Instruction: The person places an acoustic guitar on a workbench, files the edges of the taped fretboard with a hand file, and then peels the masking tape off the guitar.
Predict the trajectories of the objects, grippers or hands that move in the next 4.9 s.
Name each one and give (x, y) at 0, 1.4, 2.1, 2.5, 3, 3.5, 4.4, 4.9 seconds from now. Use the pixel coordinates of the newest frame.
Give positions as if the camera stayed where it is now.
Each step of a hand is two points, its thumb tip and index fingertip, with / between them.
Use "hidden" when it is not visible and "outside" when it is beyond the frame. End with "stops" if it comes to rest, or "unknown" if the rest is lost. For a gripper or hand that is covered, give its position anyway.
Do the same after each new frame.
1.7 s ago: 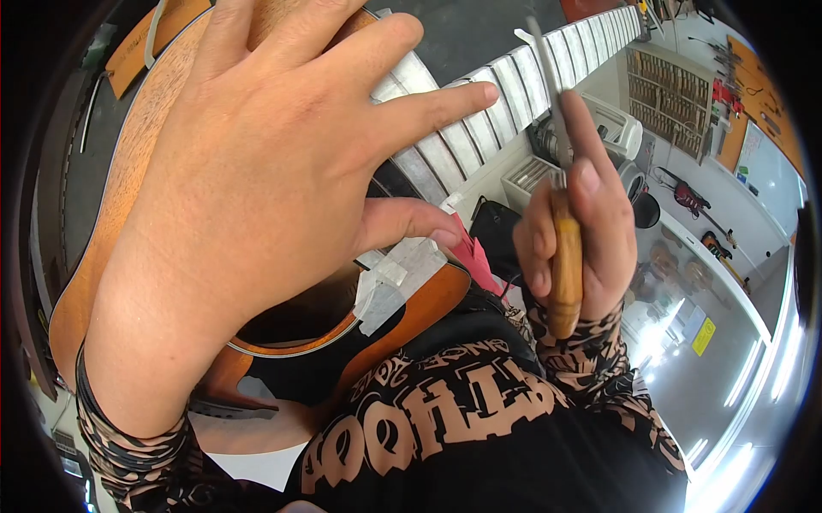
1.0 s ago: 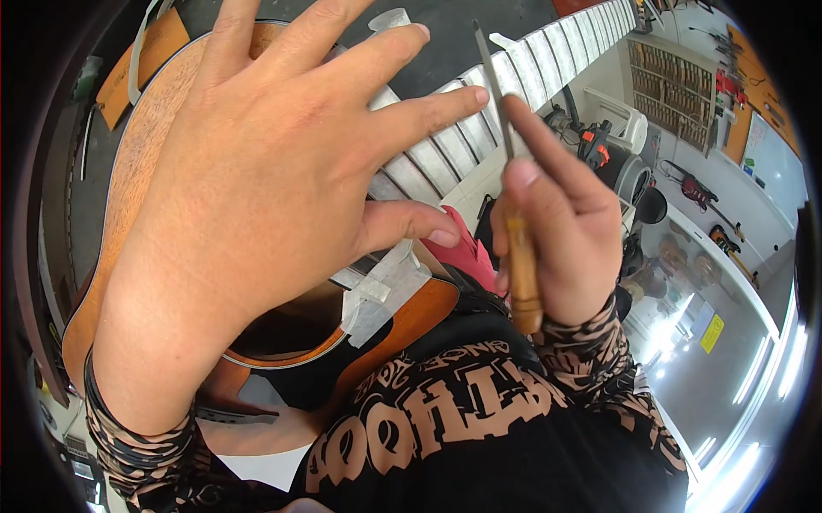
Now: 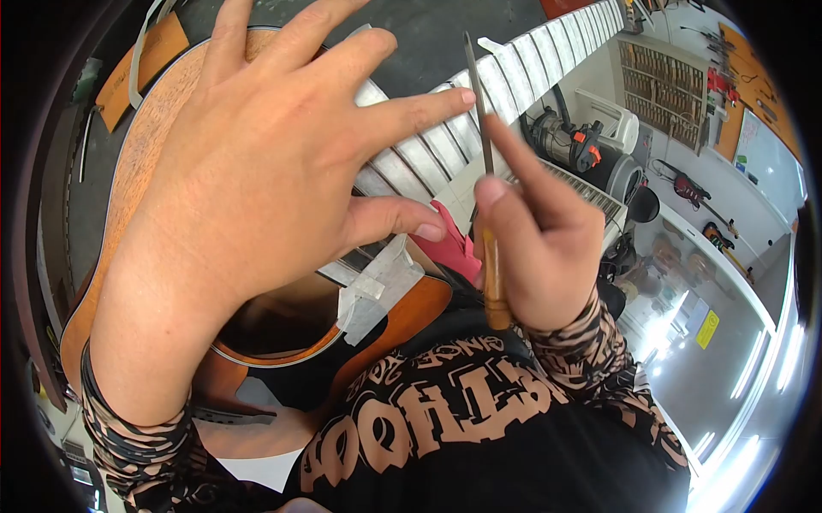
hand file with wooden handle: (489, 182) (499, 151) (508, 186) (532, 163) (542, 131) (526, 139) (556, 117) (541, 123)
right hand: (477, 186)/(482, 129) (496, 141)/(495, 93) (494, 222)/(503, 154) (515, 200)/(529, 135) (542, 125)/(526, 85) (515, 157)/(526, 100) (548, 107)/(538, 68) (528, 138)/(535, 89)

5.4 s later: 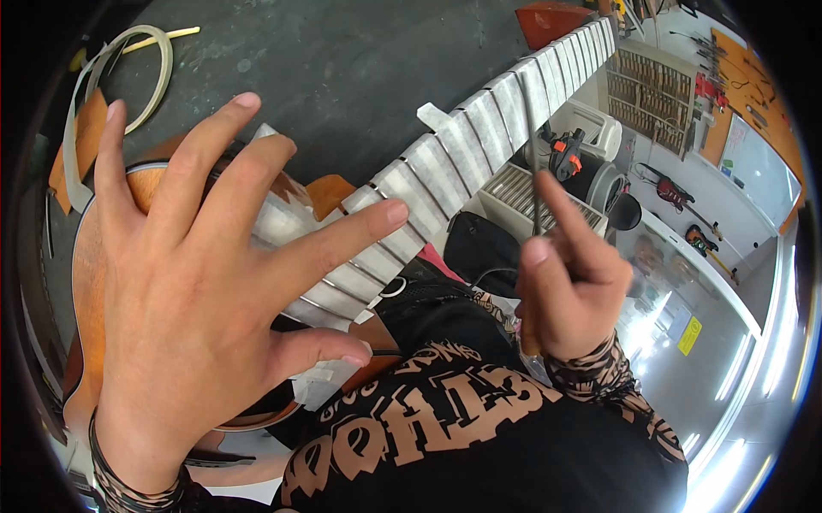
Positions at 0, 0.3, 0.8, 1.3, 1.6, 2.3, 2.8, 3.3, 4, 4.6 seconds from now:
hand file with wooden handle: (537, 218) (516, 199) (518, 211) (576, 176) (536, 189) (535, 176) (567, 175) (574, 140) (610, 121) (581, 146)
left hand: (379, 360)/(365, 209) (363, 351)/(357, 208) (366, 351)/(355, 205) (364, 352)/(349, 207) (364, 353)/(337, 210) (360, 351)/(341, 206) (364, 359)/(332, 209) (366, 363)/(330, 218) stops
right hand: (522, 254)/(527, 188) (504, 221)/(518, 161) (501, 245)/(513, 182) (603, 153)/(559, 116) (529, 213)/(532, 157) (525, 190)/(534, 138) (560, 190)/(563, 136) (582, 118)/(559, 89) (631, 105)/(588, 65) (579, 152)/(575, 110)

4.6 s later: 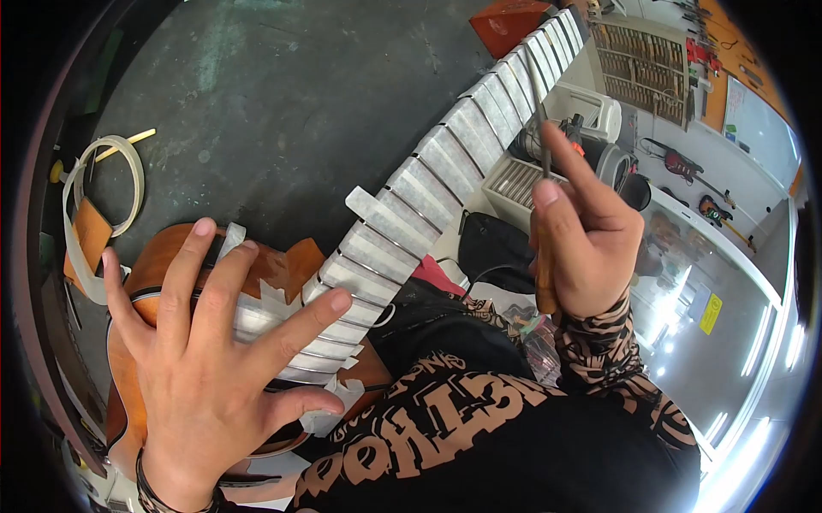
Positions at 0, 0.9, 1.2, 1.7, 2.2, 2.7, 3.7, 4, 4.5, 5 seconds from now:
hand file with wooden handle: (545, 177) (538, 176) (582, 137) (563, 147) (587, 108) (549, 133) (569, 107) (579, 124) (574, 91) (582, 121)
right hand: (540, 187)/(537, 134) (534, 186)/(530, 138) (614, 126)/(559, 81) (556, 154)/(554, 111) (604, 85)/(548, 59) (545, 140)/(543, 102) (577, 81)/(554, 55) (596, 102)/(566, 73) (582, 68)/(558, 49) (579, 119)/(575, 86)

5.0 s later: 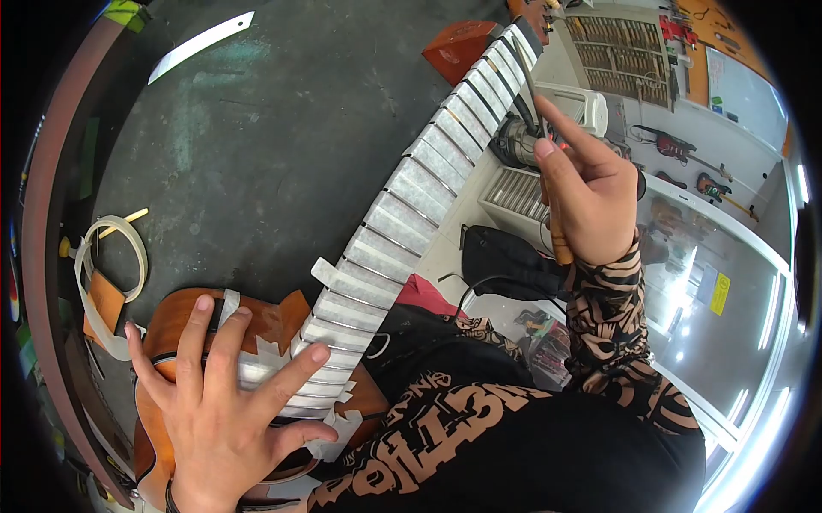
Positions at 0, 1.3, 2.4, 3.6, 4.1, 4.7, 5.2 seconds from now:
hand file with wooden handle: (543, 144) (607, 107) (574, 138) (557, 18) outside (340, 18) (340, 18)
right hand: (539, 143)/(534, 105) (628, 105)/(598, 70) (615, 158)/(596, 127) (619, 30)/outside outside (579, 68)/(568, 39) (529, 333)/(512, 333)

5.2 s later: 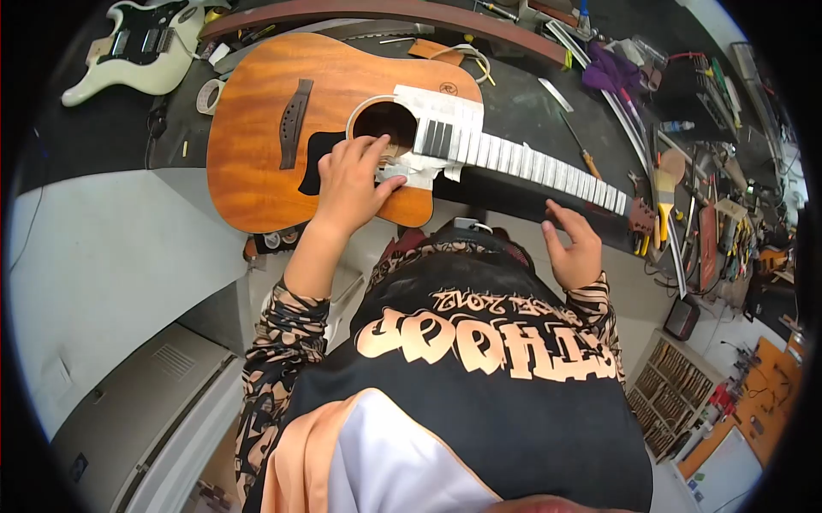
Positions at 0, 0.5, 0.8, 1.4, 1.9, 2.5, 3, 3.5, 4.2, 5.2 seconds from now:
left hand: (398, 180)/(388, 139) (408, 176)/(395, 170) (409, 174)/(395, 171) (397, 156)/(394, 159) (398, 155)/(388, 154) (390, 159)/(393, 146) (387, 173)/(390, 137) (385, 154)/(388, 138) (383, 155)/(400, 134) (379, 190)/(371, 167)
right hand: (548, 224)/(551, 202) (558, 193)/(554, 171) (565, 204)/(563, 182) (536, 224)/(531, 202) (548, 223)/(545, 200) (552, 219)/(550, 196) (534, 216)/(531, 192) (530, 224)/(526, 199) (534, 222)/(530, 196) (521, 215)/(516, 192)

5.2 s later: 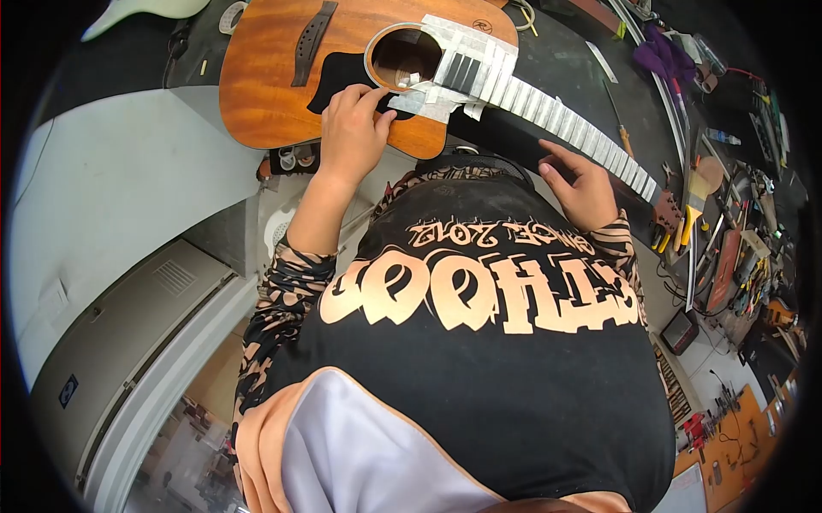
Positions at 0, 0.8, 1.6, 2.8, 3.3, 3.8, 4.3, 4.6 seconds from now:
patch of white masking tape: (424, 101) (432, 102) (424, 105) (426, 103) (427, 103) (418, 101) (412, 100) (407, 102)
right hand: (541, 168)/(540, 144) (449, 125)/(442, 130) (445, 125)/(441, 131) (447, 119)/(453, 134) (453, 118)/(453, 128) (453, 106)/(455, 114) (453, 121)/(455, 94) (441, 111)/(436, 100)

